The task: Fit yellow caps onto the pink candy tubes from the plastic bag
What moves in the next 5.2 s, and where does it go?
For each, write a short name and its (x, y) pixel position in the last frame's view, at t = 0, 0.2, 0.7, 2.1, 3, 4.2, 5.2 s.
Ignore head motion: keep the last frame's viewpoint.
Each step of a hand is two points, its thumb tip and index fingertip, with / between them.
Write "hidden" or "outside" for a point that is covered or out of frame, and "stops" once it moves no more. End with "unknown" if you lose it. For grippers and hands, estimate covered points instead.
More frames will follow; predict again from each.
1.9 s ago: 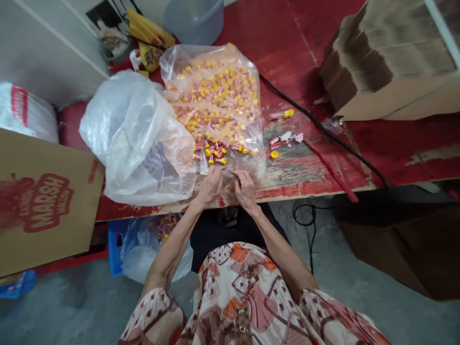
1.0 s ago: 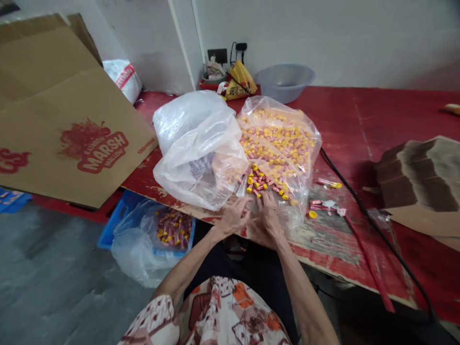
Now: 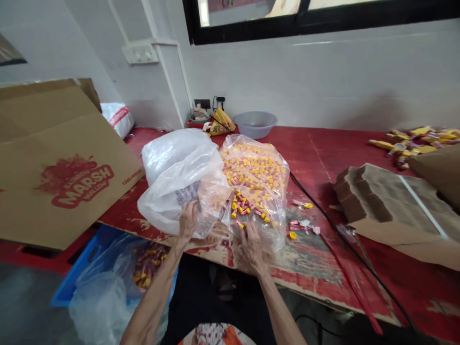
left hand: (195, 205)/(199, 202) (218, 214)/(221, 212) (235, 220)/(233, 219) (253, 233)/(259, 229) (248, 223)/(252, 222) (235, 220)/(241, 223) unknown
right hand: (242, 227)/(236, 225) (236, 228)/(232, 228) (243, 231)/(242, 231) (261, 243)/(254, 238) (261, 243)/(255, 240) (251, 224)/(249, 224) (248, 229)/(246, 228)

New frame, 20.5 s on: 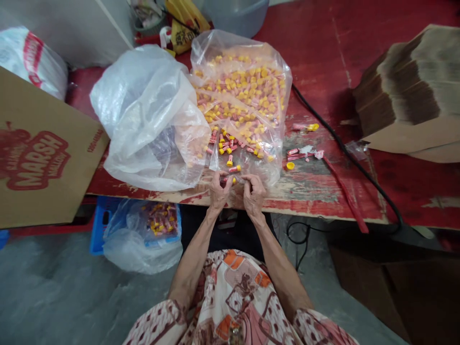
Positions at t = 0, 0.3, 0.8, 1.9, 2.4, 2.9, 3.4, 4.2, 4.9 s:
pink candy tube with yellow cap: (229, 180) (231, 182) hidden (217, 179) (221, 185) (217, 182) (222, 182) (223, 186) hidden
pink candy tube with yellow cap: hidden hidden hidden hidden hidden (239, 147) (247, 171) (236, 177) (228, 181)
left hand: (232, 175)/(228, 176) (234, 179)/(234, 179) (231, 176)/(231, 177) (218, 175)/(218, 174) (224, 183)/(229, 175) (220, 177)/(218, 170) (224, 180)/(222, 174) (225, 185)/(228, 179) (169, 217)/(170, 214)
right hand: (247, 181)/(239, 178) (244, 182)/(236, 180) (245, 178)/(240, 176) (228, 159)/(226, 156) (240, 155)/(236, 152) (239, 156)/(237, 157) (244, 170)/(242, 163) (235, 176)/(234, 175) (224, 181)/(226, 180)

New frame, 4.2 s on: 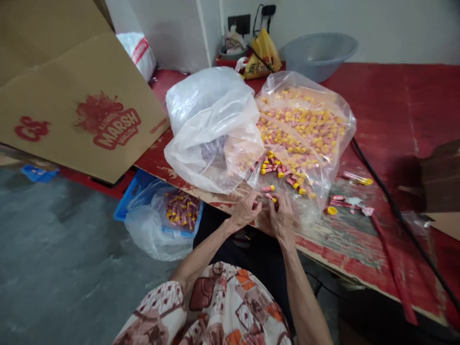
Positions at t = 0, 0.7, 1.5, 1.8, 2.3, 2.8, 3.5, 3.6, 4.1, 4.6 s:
pink candy tube with yellow cap: (269, 189) (269, 189) (269, 189) (269, 189) (269, 189) (272, 189) (277, 190) (277, 190) (278, 192) (264, 191)
pink candy tube with yellow cap: (272, 198) (263, 199) (264, 198) (267, 196) (260, 203) hidden hidden hidden (259, 206) (259, 202)
left hand: (259, 201)/(263, 197) (195, 210)/(197, 209) (210, 165)/(214, 159) (227, 174)/(229, 167) (262, 202)/(259, 201) (270, 202)/(275, 200) (260, 201)/(270, 196) (259, 204)/(270, 200) (262, 197)/(261, 185) (263, 192)/(262, 187)
right hand: (272, 197)/(268, 196) (261, 198)/(260, 198) (262, 200)/(262, 197) (265, 198)/(264, 196) (264, 204)/(265, 198) (281, 199)/(277, 186) (276, 193)/(279, 183) (276, 193)/(279, 184) (276, 193)/(284, 180) (272, 198)/(274, 182)

